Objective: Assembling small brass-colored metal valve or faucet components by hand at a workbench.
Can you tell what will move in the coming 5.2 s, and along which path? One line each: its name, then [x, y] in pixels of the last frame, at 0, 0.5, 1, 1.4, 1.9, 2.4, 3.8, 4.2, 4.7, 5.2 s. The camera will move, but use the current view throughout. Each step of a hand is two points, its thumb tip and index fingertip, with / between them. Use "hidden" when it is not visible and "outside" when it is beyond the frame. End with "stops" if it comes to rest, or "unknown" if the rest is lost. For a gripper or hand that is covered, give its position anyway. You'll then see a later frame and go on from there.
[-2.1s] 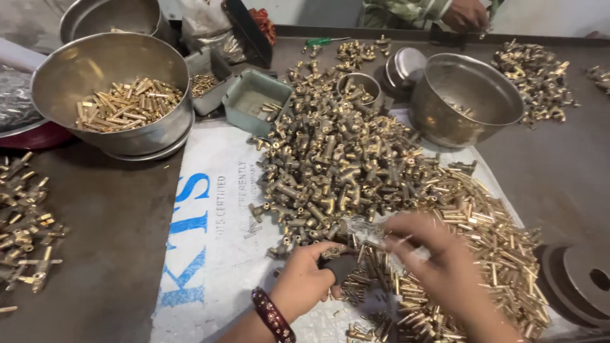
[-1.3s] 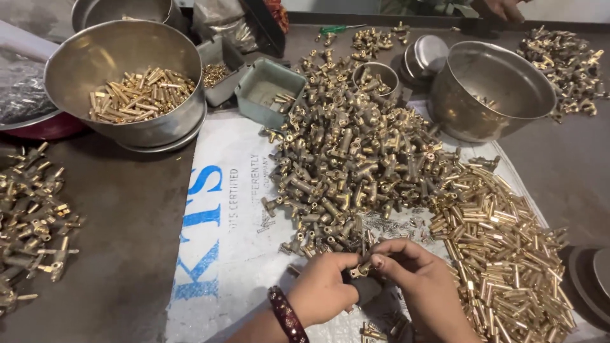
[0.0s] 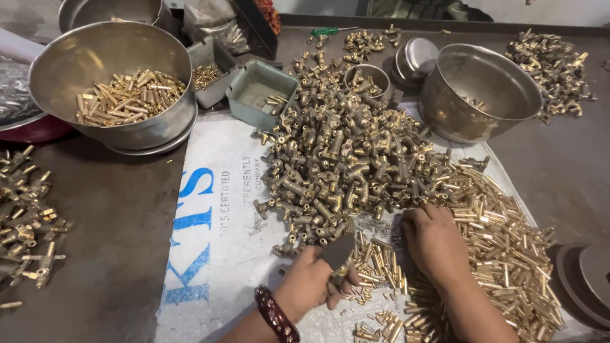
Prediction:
brass valve body: [338, 277] [338, 267] [335, 274] [340, 276] [345, 273] [349, 299] hidden hidden hidden hidden
left hand: [343, 248]/[351, 278] [327, 233]/[340, 253] [330, 251]/[342, 258] [334, 254]/[346, 260] [345, 242]/[359, 275] [367, 269]/[364, 294] [357, 288]/[361, 292] [360, 291]/[362, 295] [371, 295]/[363, 288] [367, 295]/[361, 286]
right hand: [405, 224]/[409, 219] [360, 271]/[362, 257] [350, 273]/[356, 260] [351, 277]/[359, 265] [389, 212]/[395, 194] [381, 230]/[388, 209] [378, 229]/[391, 208] [374, 232]/[387, 207] stops

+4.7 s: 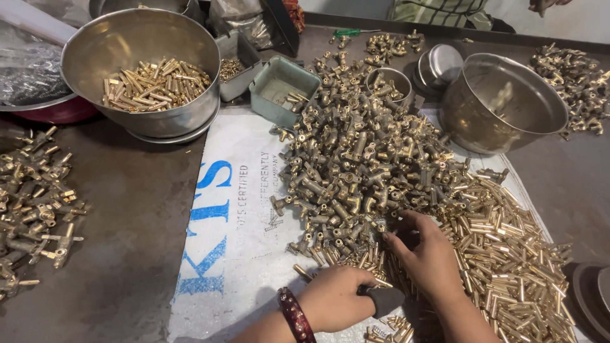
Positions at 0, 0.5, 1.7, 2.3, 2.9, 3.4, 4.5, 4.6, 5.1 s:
brass valve body: hidden hidden [356, 243] [353, 243] [352, 254] [358, 275] [354, 255] [354, 254] [363, 262]
small metal spring: hidden hidden hidden hidden hidden [374, 266] [355, 254] [355, 253] [364, 261]
left hand: [386, 302]/[376, 294] [382, 301]/[374, 292] [368, 260]/[369, 240] [356, 257]/[359, 225] [364, 267]/[360, 250] [365, 291]/[377, 274] [371, 266]/[375, 255] [372, 265]/[375, 256] [370, 278]/[377, 260]
right hand: [389, 237]/[405, 213] [388, 238]/[405, 214] [389, 253]/[395, 234] [406, 264]/[405, 251] [379, 246]/[380, 237] [377, 276]/[378, 259] [398, 269]/[405, 252] [398, 273]/[406, 256] [394, 268]/[389, 243]

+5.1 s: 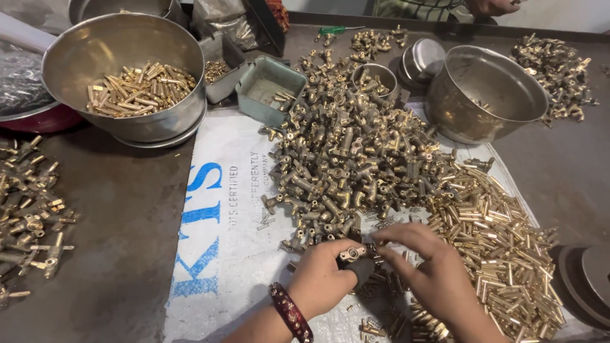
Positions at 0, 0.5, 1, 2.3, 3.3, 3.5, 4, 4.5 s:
brass valve body: [353, 253] [355, 255] [351, 252] [356, 260] [364, 268] [362, 269] [363, 272] [365, 274]
brass spindle pin: hidden hidden hidden [391, 243] [373, 256] [380, 255] [382, 256] [382, 259]
left hand: [360, 268]/[366, 251] [356, 278]/[370, 257] [355, 271]/[363, 251] [354, 278]/[363, 258] [371, 290]/[372, 278] [374, 288]/[374, 283] [372, 291]/[373, 293] [362, 296]/[370, 293]
right hand: [383, 257]/[378, 233] [379, 257]/[382, 248] [384, 262]/[379, 256] [403, 246]/[393, 228] [380, 263]/[375, 250] [379, 265]/[373, 253] [381, 268]/[376, 253] [384, 270]/[377, 259]

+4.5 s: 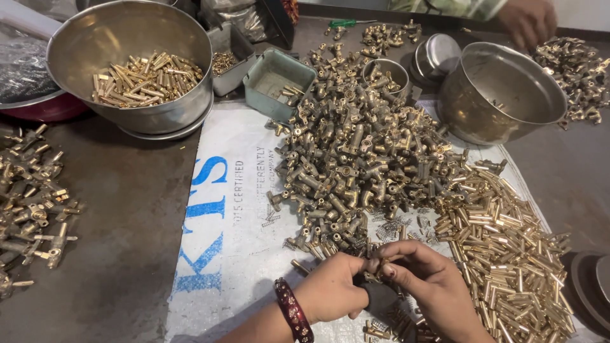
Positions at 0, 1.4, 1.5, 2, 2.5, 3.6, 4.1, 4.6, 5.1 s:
brass valve body: [372, 273] [369, 278] [370, 278] [365, 277] [364, 279] [366, 279] [371, 273] [359, 291] hidden
brass spindle pin: [390, 259] [384, 272] [385, 272] [379, 272] hidden hidden [384, 256] [384, 250] hidden
left hand: [369, 295]/[377, 293] [370, 298]/[378, 292] [369, 298]/[378, 293] [371, 295]/[375, 296] [375, 295]/[375, 292] [373, 294]/[375, 293] [378, 291]/[385, 286] [375, 262]/[384, 286] [382, 292]/[386, 311]
right hand: [392, 270]/[385, 258] [388, 280]/[382, 270] [388, 280]/[382, 270] [381, 274]/[374, 260] [380, 272]/[373, 258] [380, 274]/[375, 258] [393, 264]/[387, 249] [394, 256]/[386, 242] [384, 275]/[379, 265]

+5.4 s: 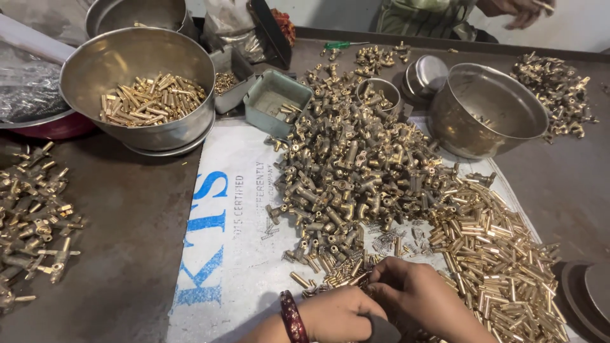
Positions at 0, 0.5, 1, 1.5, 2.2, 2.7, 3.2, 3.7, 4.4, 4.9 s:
brass valve body: hidden hidden hidden [352, 268] [366, 276] [370, 280] [372, 283] [367, 279] [355, 308] [353, 309]
left hand: [374, 331]/[386, 335] [378, 331]/[378, 335] [366, 324]/[383, 326] [359, 288]/[370, 267] [363, 298]/[376, 284] [366, 303]/[381, 293] [367, 304]/[384, 293] [374, 296]/[379, 302] [377, 279]/[375, 304] [379, 279]/[377, 305]
right hand: [371, 289]/[375, 284] [384, 193]/[384, 169] [407, 245]/[400, 232] [406, 253]/[410, 242] [390, 268]/[384, 258] [388, 272]/[383, 272] [390, 270]/[384, 272] [384, 282]/[381, 271] [378, 292]/[377, 283] [377, 299]/[377, 285]

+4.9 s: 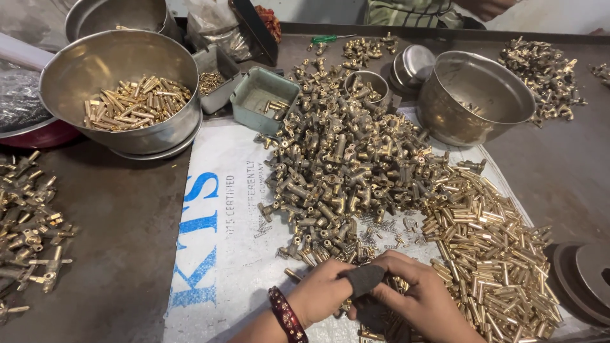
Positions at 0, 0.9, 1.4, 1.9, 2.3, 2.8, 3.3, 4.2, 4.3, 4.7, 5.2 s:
brass valve body: [349, 303] [352, 293] [354, 288] [344, 278] [344, 275] [348, 278] [347, 279] [340, 281] stops
left hand: [373, 272]/[373, 297] [373, 277]/[369, 293] [363, 266]/[374, 273] [348, 258]/[358, 257] [345, 254]/[356, 260] [347, 262]/[359, 265] [349, 260]/[359, 266] [348, 248]/[361, 253] stops
right hand: [372, 291]/[372, 278] [373, 291]/[370, 276] [373, 286]/[374, 257] [363, 330]/[350, 306] [359, 321]/[348, 308] [368, 287]/[370, 273] [375, 276]/[375, 262] [364, 277]/[367, 266] stops

